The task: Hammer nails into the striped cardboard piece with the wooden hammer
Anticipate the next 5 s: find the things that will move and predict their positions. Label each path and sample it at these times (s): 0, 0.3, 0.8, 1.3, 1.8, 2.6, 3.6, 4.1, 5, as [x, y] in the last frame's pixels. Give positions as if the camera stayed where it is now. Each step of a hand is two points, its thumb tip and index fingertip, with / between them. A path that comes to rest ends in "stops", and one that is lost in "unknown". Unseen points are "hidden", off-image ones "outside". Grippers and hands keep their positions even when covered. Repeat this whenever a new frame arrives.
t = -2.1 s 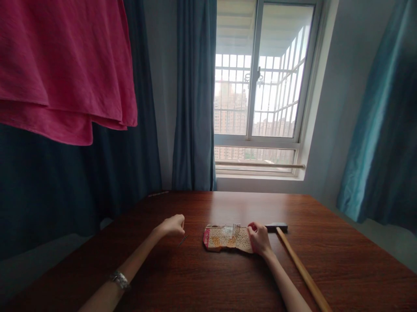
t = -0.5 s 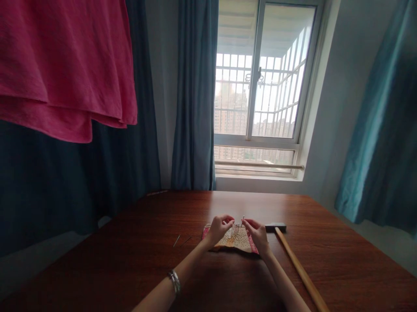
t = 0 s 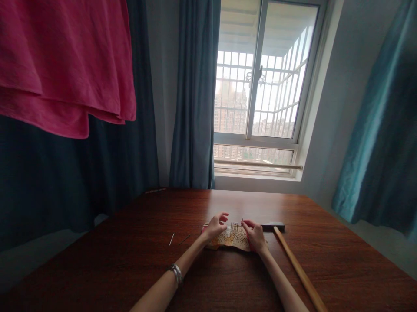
wooden-handled hammer: [293, 257] [293, 257] [293, 257] [293, 257] [293, 257] [293, 257] [293, 255] [266, 240] [256, 241]
left hand: [225, 227]/[229, 216] [231, 229]/[233, 217] [237, 228]/[238, 221] [239, 226]/[239, 223] [240, 225]/[240, 224] [237, 225]/[240, 225] stops
right hand: [243, 222]/[242, 223] [240, 223]/[240, 223] [239, 225]/[239, 225] [239, 226]/[239, 228] [239, 226]/[239, 229] [270, 224]/[268, 221] [305, 273]/[304, 273] [279, 258]/[275, 246] [267, 259]/[263, 244]

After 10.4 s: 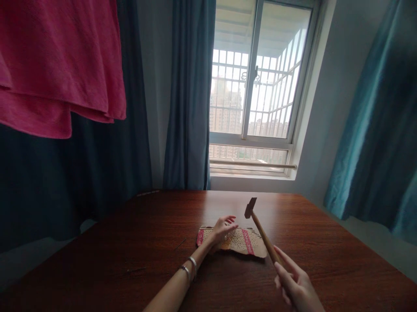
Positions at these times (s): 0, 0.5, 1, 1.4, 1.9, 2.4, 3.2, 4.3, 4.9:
wooden-handled hammer: [267, 243] [290, 253] [288, 253] [289, 255] stops
metal nail: [180, 244] [180, 244] [180, 244] [180, 244] [180, 244] [180, 244] [180, 244] [181, 244] [202, 221]
left hand: [235, 225]/[236, 219] [216, 211]/[221, 216] [216, 213]/[222, 216] [217, 214]/[222, 217] [216, 214]/[221, 217] [215, 212]/[219, 216] [203, 216]/[203, 219] [180, 244]/[181, 242] [202, 222]/[203, 224]
right hand: [276, 262]/[273, 250] [297, 269]/[296, 264] [298, 270]/[298, 267] [298, 274]/[298, 267] [251, 235]/[249, 237] [241, 233]/[240, 231] [243, 236]/[240, 230] [243, 237]/[240, 229] [242, 229]/[238, 226]

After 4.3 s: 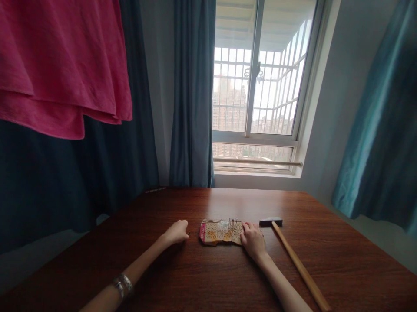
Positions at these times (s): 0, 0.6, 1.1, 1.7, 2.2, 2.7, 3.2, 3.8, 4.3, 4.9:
wooden-handled hammer: [293, 255] [293, 255] [293, 255] [293, 255] [293, 255] [293, 255] [293, 255] [293, 255] [293, 255] [289, 247]
metal nail: [185, 237] [205, 216] [236, 222] [241, 218] [238, 219] stops
left hand: [184, 237]/[185, 235] [205, 217]/[205, 219] [236, 224]/[237, 226] [231, 216]/[231, 207] [235, 214]/[238, 211] [236, 215]/[237, 213] [239, 218]/[238, 218] stops
right hand: [244, 232]/[242, 225] [243, 224]/[239, 222] [239, 224]/[236, 222] [243, 217]/[242, 217] [239, 218]/[239, 217] [238, 219]/[238, 218] [238, 220]/[237, 220] [238, 220]/[238, 220] [242, 218]/[242, 218] [285, 241]/[285, 236]

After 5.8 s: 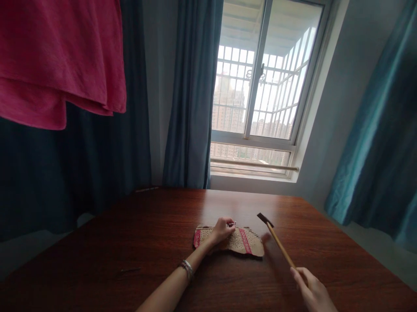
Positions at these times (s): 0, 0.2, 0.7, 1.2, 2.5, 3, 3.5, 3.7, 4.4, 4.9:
wooden-handled hammer: [283, 251] [271, 244] [262, 242] [259, 242] [257, 243] [256, 242] [257, 242] [257, 242] [256, 245] [263, 244]
right hand: [292, 269]/[291, 275] [283, 261]/[279, 251] [271, 254]/[267, 242] [269, 255]/[264, 243] [267, 255]/[262, 244] [265, 256]/[260, 244] [266, 255]/[260, 243] [267, 256]/[261, 245] [266, 259]/[260, 248] [272, 261]/[268, 248]

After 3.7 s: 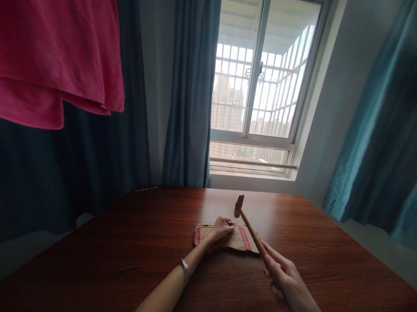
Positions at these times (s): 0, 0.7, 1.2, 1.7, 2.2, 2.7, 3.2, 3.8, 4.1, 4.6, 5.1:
wooden-handled hammer: [256, 239] [255, 242] [262, 242] [288, 254] [296, 259] [296, 261] [297, 265] stops
left hand: [232, 227]/[234, 227] [232, 227]/[234, 228] [234, 227]/[235, 225] [218, 209]/[223, 213] [218, 211]/[222, 216] [218, 212]/[222, 216] [218, 212]/[221, 217] [219, 211]/[223, 215] [195, 236]/[189, 244] [139, 262]/[132, 270] [133, 263]/[135, 263]
right hand: [265, 253]/[259, 242] [265, 256]/[259, 245] [270, 258]/[267, 245] [295, 271]/[293, 261] [307, 283]/[301, 273] [305, 287]/[301, 275] [246, 234]/[242, 226] [237, 247]/[235, 233] [237, 246]/[235, 234] stops

